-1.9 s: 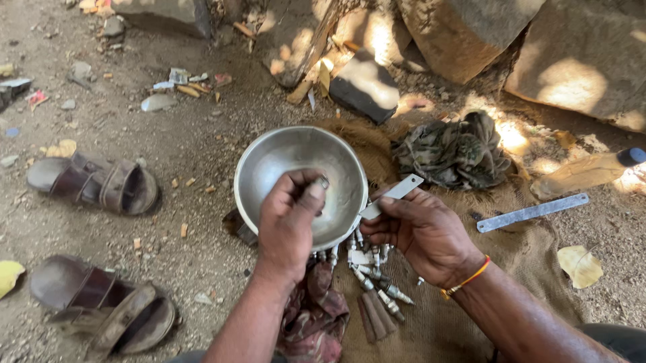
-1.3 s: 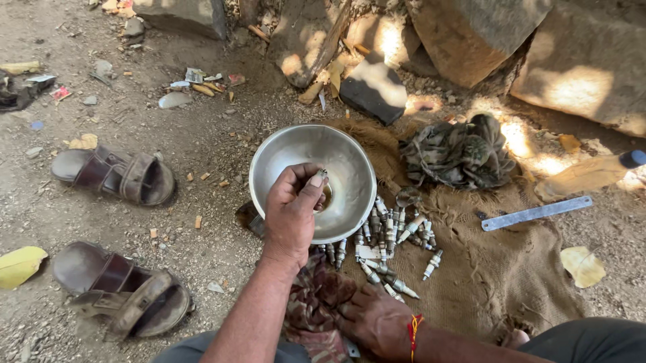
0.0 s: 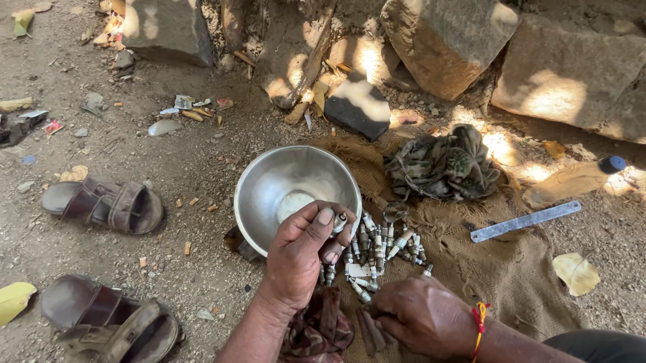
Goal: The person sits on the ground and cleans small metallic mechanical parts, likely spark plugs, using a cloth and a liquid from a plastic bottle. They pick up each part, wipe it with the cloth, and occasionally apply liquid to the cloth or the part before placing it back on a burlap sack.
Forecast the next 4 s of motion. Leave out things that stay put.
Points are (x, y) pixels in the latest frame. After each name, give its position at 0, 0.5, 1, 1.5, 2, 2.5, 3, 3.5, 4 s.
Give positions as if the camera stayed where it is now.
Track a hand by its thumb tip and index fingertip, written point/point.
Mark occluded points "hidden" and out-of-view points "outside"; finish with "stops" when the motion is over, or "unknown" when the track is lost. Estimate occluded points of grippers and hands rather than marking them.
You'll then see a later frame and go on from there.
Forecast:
spark plug with white ceramic: (339, 222) (319, 218) (303, 215) (290, 212) (321, 211) (328, 209) (327, 211) (326, 210) (336, 215)
clear plastic bottle with blue cap: (570, 183) (570, 183) (570, 183) (557, 174) (442, 112) (370, 123) (366, 119) (360, 120) (360, 117)
left hand: (327, 212)/(350, 219) (324, 207)/(325, 216) (310, 192)/(320, 204) (282, 190)/(297, 187) (342, 212)/(338, 204) (343, 211)/(335, 206) (346, 213)/(338, 205) (339, 207)/(339, 203) (345, 212)/(345, 207)
right hand: (382, 323)/(381, 313) (395, 311)/(386, 287) (527, 163)/(534, 157) (558, 172)/(571, 173) (439, 131)/(433, 124) (356, 165)/(366, 145) (353, 166)/(371, 135) (344, 171)/(362, 140) (346, 168)/(359, 139)

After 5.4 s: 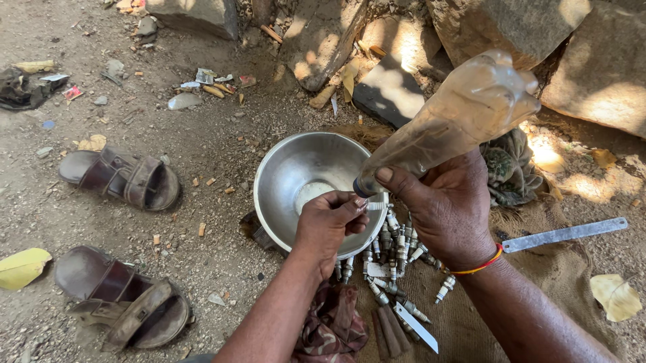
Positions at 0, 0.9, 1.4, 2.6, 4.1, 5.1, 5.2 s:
spark plug with white ceramic: (372, 206) (366, 209) (362, 210) (354, 205) (338, 178) (361, 188) (367, 190)
clear plastic bottle with blue cap: (452, 119) (451, 117) (449, 118) (437, 125) (384, 299) stops
left hand: (359, 199)/(361, 201) (365, 200)/(365, 216) (355, 194)/(362, 207) (360, 209)/(358, 196) (334, 180)/(332, 175) (342, 191)/(349, 187) (348, 193)/(355, 190)
right hand: (383, 171)/(398, 137) (388, 169)/(399, 141) (391, 168)/(408, 140) (384, 174)/(405, 141) (411, 310)/(402, 282) (366, 268)/(367, 245) (396, 235)/(397, 227)

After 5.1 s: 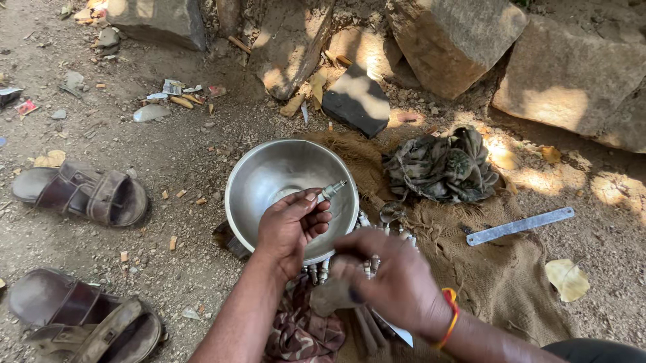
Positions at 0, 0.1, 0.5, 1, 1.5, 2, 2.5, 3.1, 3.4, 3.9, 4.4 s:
spark plug with white ceramic: (329, 192) (334, 194) (366, 214) (362, 219) (370, 150) (371, 163) (372, 174) (377, 181) stops
clear plastic bottle with blue cap: (336, 295) (336, 295) (336, 295) (371, 270) (353, 265) (358, 262) (354, 260) (355, 260) (381, 272) (543, 194) (526, 197)
dark camouflage rag: (440, 168) (440, 168) (440, 168) (440, 168) (452, 159) (477, 168) stops
left hand: (311, 196)/(318, 192) (316, 198)/(324, 194) (353, 215)/(355, 212) (381, 294)/(371, 247) (367, 287)/(369, 264) (363, 293)/(368, 266) (363, 287)/(367, 266) (371, 269)/(366, 240) (398, 280)/(381, 222) (370, 279)/(364, 254) (369, 306)/(361, 284)
right hand: (334, 267)/(336, 246) (363, 235)/(365, 227) (363, 223)/(360, 204) (363, 220)/(359, 211) (376, 137)/(377, 143) (478, 131)/(484, 146) (367, 182)/(382, 175) (402, 258)/(387, 215) (372, 277)/(375, 252) (534, 198)/(527, 195) (529, 202)/(549, 176)

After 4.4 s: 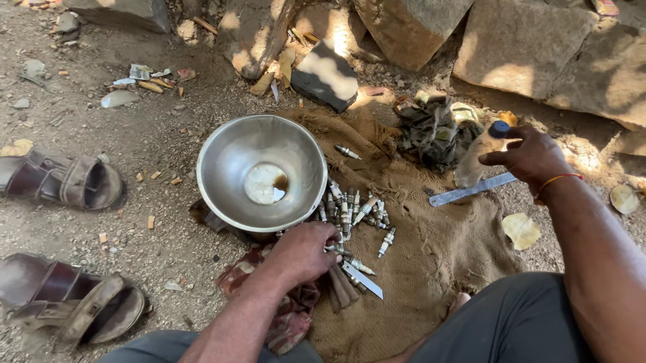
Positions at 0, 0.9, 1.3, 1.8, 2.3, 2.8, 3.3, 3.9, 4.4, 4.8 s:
spark plug with sooty tip: hidden (339, 247) (311, 204) (289, 195) (297, 181) (292, 168) (295, 179) (314, 183) stops
clear plastic bottle with blue cap: (480, 156) (426, 166) stops
short broken hacksaw blade: (362, 279) (362, 279) (362, 279) (362, 279) (356, 274) (349, 269) (335, 208) (325, 178) stops
left hand: (338, 262)/(332, 244) (329, 255)/(342, 231) (322, 206)/(320, 194) (285, 190)/(293, 183) (289, 174)/(300, 165) (290, 168)/(298, 159) (292, 176)/(304, 170) (304, 183)/(316, 175) stops
right hand: (485, 161)/(503, 136) (479, 143)/(504, 122) (453, 153)/(458, 137) (370, 240)/(369, 232) (334, 294)/(349, 277) (352, 280)/(363, 260) (338, 214)/(338, 208) (329, 179)/(333, 177) (330, 181)/(329, 184) (330, 183)/(330, 186)

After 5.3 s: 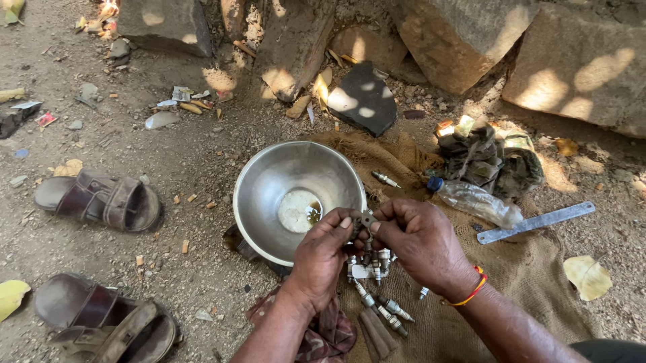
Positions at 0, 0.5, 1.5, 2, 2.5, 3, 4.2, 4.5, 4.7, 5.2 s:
left hand: (351, 223)/(363, 222) (358, 223)/(370, 227) (346, 223)/(356, 216) (349, 221)/(361, 214) (348, 221)/(361, 219) (349, 223)/(361, 219) (349, 221)/(363, 217) (352, 223)/(364, 221) (350, 221)/(365, 219) (350, 225)/(364, 208)
right hand: (375, 225)/(375, 229) (376, 226)/(376, 235) (378, 223)/(376, 210) (378, 224)/(379, 215) (371, 223)/(378, 218) (374, 226)/(383, 227) (374, 225)/(380, 225) (373, 229)/(386, 230) (373, 228)/(379, 226) (385, 218)/(382, 209)

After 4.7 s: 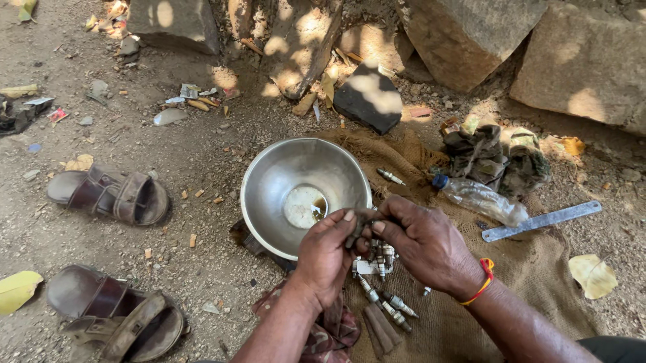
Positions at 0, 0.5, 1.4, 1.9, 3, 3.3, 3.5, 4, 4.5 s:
spark plug with sooty tip: (356, 230) (355, 228) (365, 220) (370, 221) (372, 224) (372, 224) (369, 221) (370, 225) (367, 219)
short broken hacksaw blade: (376, 217) (381, 207) (387, 207) (380, 208) (390, 208) stops
left hand: (354, 216)/(369, 215) (354, 221)/(368, 204) (371, 228)/(373, 212) (373, 227)/(383, 218) (375, 231)/(384, 219) (373, 231)/(384, 218) (373, 228)/(381, 218) (375, 231)/(382, 219) (371, 225)/(379, 215)
right hand: (377, 223)/(383, 221) (389, 213)/(386, 204) (393, 209)/(393, 205) (386, 211)/(385, 207) (391, 205)/(391, 200) (394, 209)/(392, 204) (391, 211)/(391, 206) (392, 209)/(391, 203) (388, 213)/(390, 207)

